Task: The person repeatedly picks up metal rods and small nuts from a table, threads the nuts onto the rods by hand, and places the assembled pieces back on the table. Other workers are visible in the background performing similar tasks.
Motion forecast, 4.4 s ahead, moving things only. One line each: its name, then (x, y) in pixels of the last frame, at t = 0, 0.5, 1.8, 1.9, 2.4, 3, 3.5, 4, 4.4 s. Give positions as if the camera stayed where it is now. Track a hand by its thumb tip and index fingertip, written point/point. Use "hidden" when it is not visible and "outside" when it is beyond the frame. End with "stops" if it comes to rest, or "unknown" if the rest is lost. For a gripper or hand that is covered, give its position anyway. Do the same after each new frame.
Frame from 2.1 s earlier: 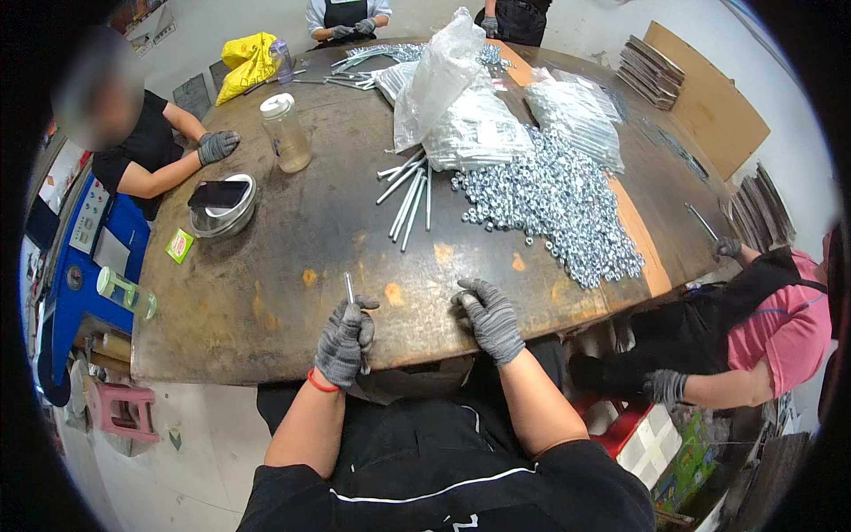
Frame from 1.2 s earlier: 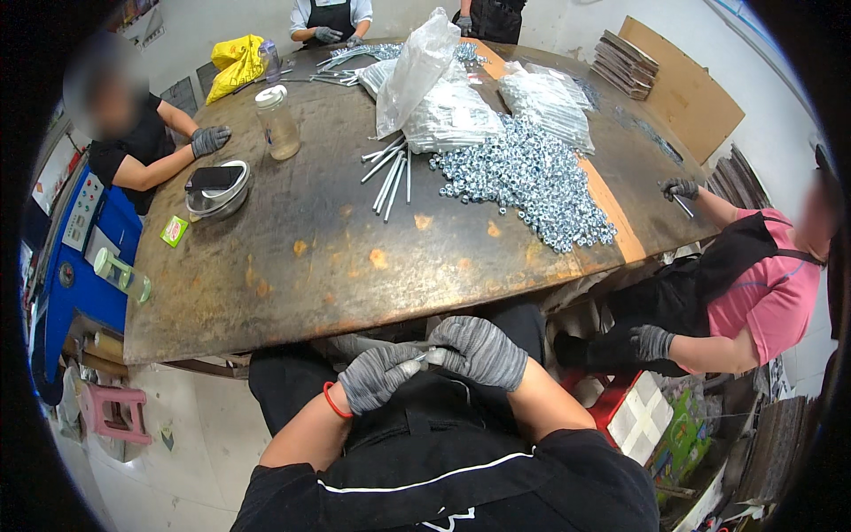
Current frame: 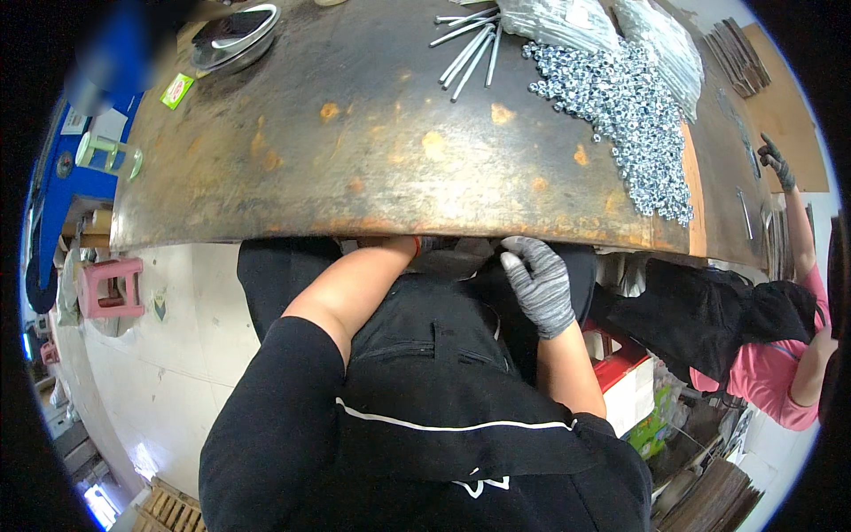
long steel bolt: (464, 53) (464, 53) (359, 110) (359, 116) (452, 247) (453, 275) (402, 204) (430, 259) hidden
small steel nut: hidden hidden hidden hidden hidden hidden (420, 170) (482, 267) hidden
left hand: (446, 228)/(445, 213) (508, 199)/(505, 180) (346, 106)/(343, 100) (356, 109)/(359, 98) (465, 252)/(468, 242) (461, 278)/(460, 271) (430, 232)/(435, 229) (458, 266)/(453, 256) (482, 297)/(478, 293)
right hand: (508, 257)/(511, 241) (548, 115)/(562, 110) (541, 161)/(545, 157) (530, 166)/(533, 162) (486, 249)/(484, 240) (492, 269)/(496, 262) (476, 311)/(468, 240) (480, 267)/(489, 262) (555, 208)/(554, 204)

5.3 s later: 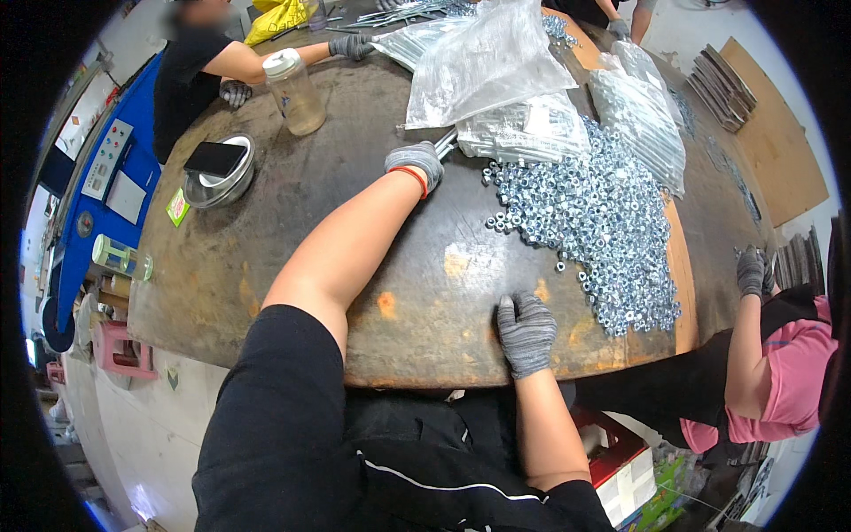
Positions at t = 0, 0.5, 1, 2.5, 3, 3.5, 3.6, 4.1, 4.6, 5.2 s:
bunch of long steel bolts: (443, 145) (383, 190) (389, 241) (375, 247) stops
long steel bolt: hidden hidden hidden (406, 389) (396, 419) (412, 423) (413, 420) (376, 399) hidden hidden
small steel nut: hidden hidden hidden (439, 375) (437, 414) (450, 420) (451, 414) (409, 371) hidden hidden
left hand: (431, 168)/(423, 161) (361, 198)/(351, 195) (392, 275)/(366, 242) (394, 401)/(397, 397) (385, 427)/(390, 428) (400, 432)/(403, 427) (405, 430)/(409, 421) (377, 417)/(385, 417) (407, 365)/(402, 352) (392, 380)/(390, 360)
right hand: (506, 299)/(512, 302) (507, 301)/(516, 300) (500, 239)/(518, 220) (440, 386)/(435, 377) (439, 421)/(433, 407) (446, 419)/(453, 410) (448, 409)/(462, 408) (415, 466)/(414, 422) (445, 408)/(457, 388) (497, 257)/(520, 237)

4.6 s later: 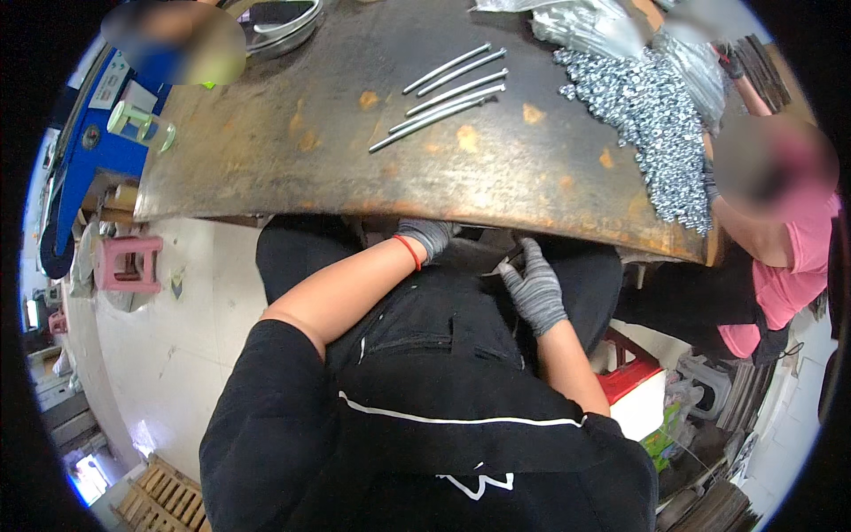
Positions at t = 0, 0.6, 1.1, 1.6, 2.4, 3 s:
long steel bolt: (425, 124) (425, 124) (422, 137) (394, 132) (492, 276) (462, 243)
small steel nut: hidden hidden hidden (562, 169) (528, 196) (491, 225)
left hand: (460, 225)/(451, 215) (464, 216)/(459, 199) (386, 165)/(371, 159) (399, 125)/(397, 114) (495, 281)/(501, 279) (471, 242)/(481, 242)
right hand: (505, 266)/(516, 248) (563, 123)/(583, 114) (555, 119)/(566, 123) (555, 177)/(557, 167) (525, 290)/(523, 268) (494, 302)/(496, 257)

